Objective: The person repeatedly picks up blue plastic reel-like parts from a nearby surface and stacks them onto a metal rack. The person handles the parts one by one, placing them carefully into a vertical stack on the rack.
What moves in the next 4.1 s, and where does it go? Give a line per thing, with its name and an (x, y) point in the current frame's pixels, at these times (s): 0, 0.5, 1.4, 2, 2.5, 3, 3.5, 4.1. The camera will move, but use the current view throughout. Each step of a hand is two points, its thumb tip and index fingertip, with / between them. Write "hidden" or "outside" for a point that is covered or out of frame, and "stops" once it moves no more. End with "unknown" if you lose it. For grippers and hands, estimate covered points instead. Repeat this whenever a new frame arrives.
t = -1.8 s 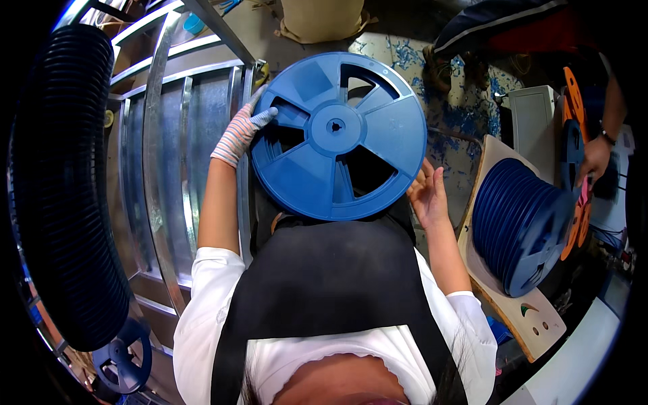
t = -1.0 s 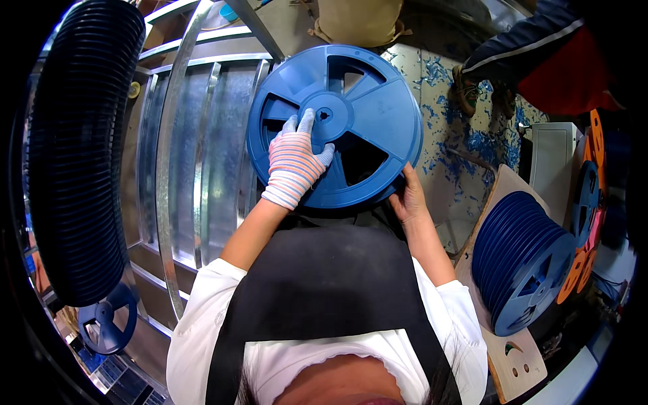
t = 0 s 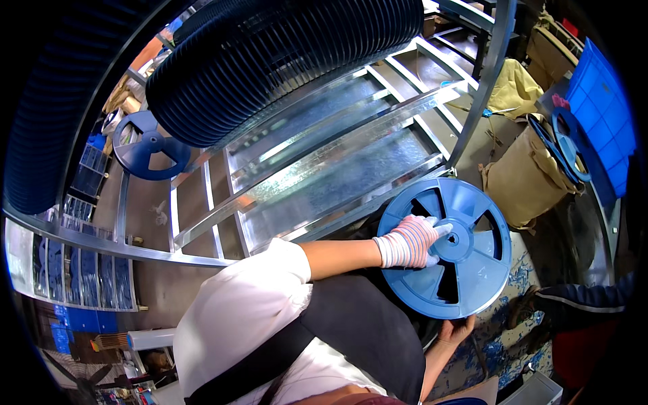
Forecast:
bunch of blue plastic reels: (449, 243) (471, 238) (431, 156) (456, 213) (412, 158) (416, 167) (467, 250) (458, 174)
single blue plastic reel: hidden (439, 298) (445, 263) (447, 294) (452, 260) (450, 261) (421, 296) (455, 269)
left hand: (434, 259)/(446, 226) (449, 245)/(466, 213) (410, 172)/(434, 182) (434, 227)/(449, 189) (401, 181)/(408, 163) (418, 190)/(421, 168) (444, 263)/(472, 232) (443, 200)/(459, 207)
right hand: (473, 312)/(470, 297) (465, 315)/(465, 302) (464, 322)/(458, 304) (439, 313)/(451, 303) (436, 311)/(447, 300) (439, 311)/(449, 300) (441, 310)/(450, 299) (444, 315)/(447, 299)

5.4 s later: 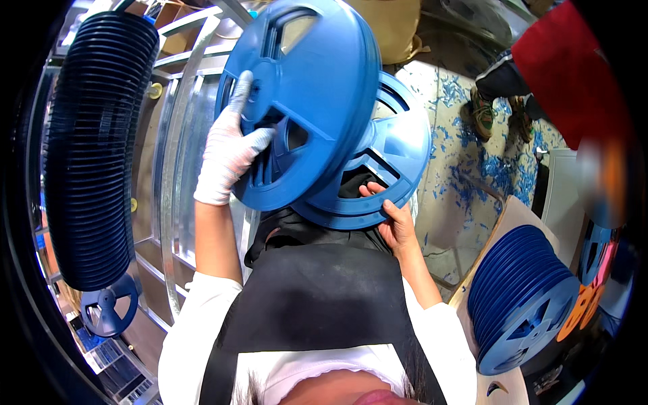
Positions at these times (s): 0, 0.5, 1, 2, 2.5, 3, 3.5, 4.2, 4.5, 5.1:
bunch of blue plastic reels: (289, 101) (353, 126) (345, 122) (222, 129) (266, 131) (271, 128) (164, 287) (109, 302) (100, 267) (107, 262)
single blue plastic reel: (364, 162) (349, 207) (353, 211) (387, 131) (413, 143) (419, 137) (345, 105) (358, 93) stops
left hand: (277, 132)/(255, 76) (346, 161)/(343, 106) (329, 152)/(325, 97) (210, 168)/(225, 134) (242, 158)/(290, 144) (240, 166)/(287, 143) (175, 310)/(181, 277) (115, 309)/(113, 304) (99, 274)/(97, 268) (102, 272)/(98, 262)
right hand: (386, 200)/(379, 181) (401, 199)/(377, 182) (417, 196)/(395, 181) (448, 177)/(438, 174) (453, 191)/(444, 193) (454, 181)/(449, 183) (406, 119)/(402, 129) (408, 111)/(404, 119) (409, 107)/(407, 114) (404, 111)/(403, 106)

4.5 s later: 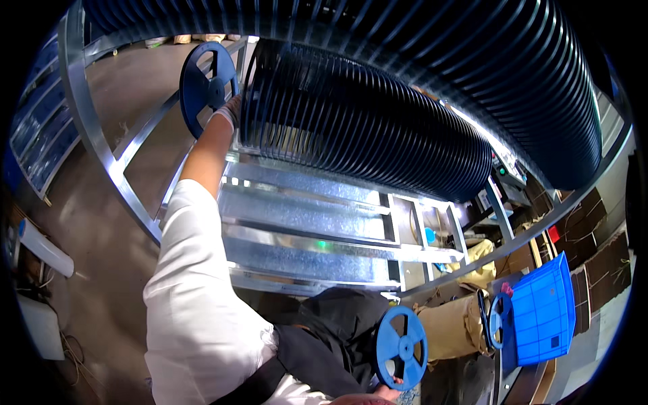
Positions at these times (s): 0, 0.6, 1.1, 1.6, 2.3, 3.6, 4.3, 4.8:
single blue plastic reel: (404, 347) (402, 348) (406, 350) (418, 348) (440, 318) (428, 345) (408, 283) (245, 147)
left hand: (253, 94)/(262, 96) (247, 94)/(260, 93) (249, 79)/(247, 75) (234, 77)/(241, 57) (377, 229)/(387, 195) (417, 284)/(419, 279) (241, 102)/(239, 89) (222, 163)/(218, 135)
right hand: (405, 381)/(400, 382) (398, 379)/(400, 376) (407, 387)/(405, 387) (416, 388)/(412, 390) (443, 374)/(443, 372) (435, 395)/(430, 378) (448, 352)/(431, 353) (295, 198)/(265, 202)

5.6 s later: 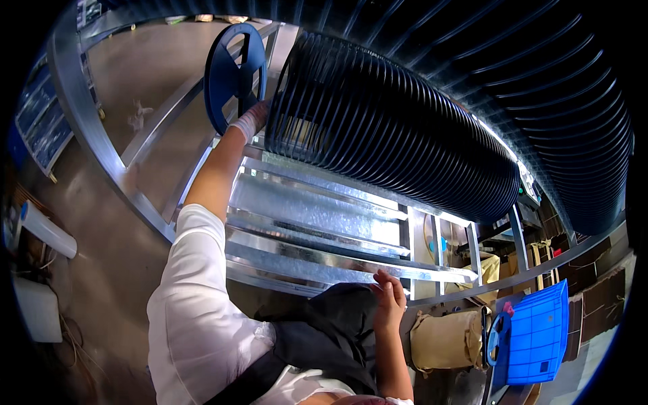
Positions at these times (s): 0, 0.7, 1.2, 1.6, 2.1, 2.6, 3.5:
single blue plastic reel: (276, 93) (293, 102) hidden hidden hidden hidden hidden
left hand: (275, 107)/(285, 106) (283, 108)/(290, 88) (390, 344)/(406, 334) (341, 386)/(355, 390) outside (342, 390)/(353, 393) (335, 378)/(345, 381)
right hand: (388, 282)/(383, 274) (418, 337)/(415, 331) (318, 342)/(315, 343) (343, 401)/(349, 399) outside outside outside

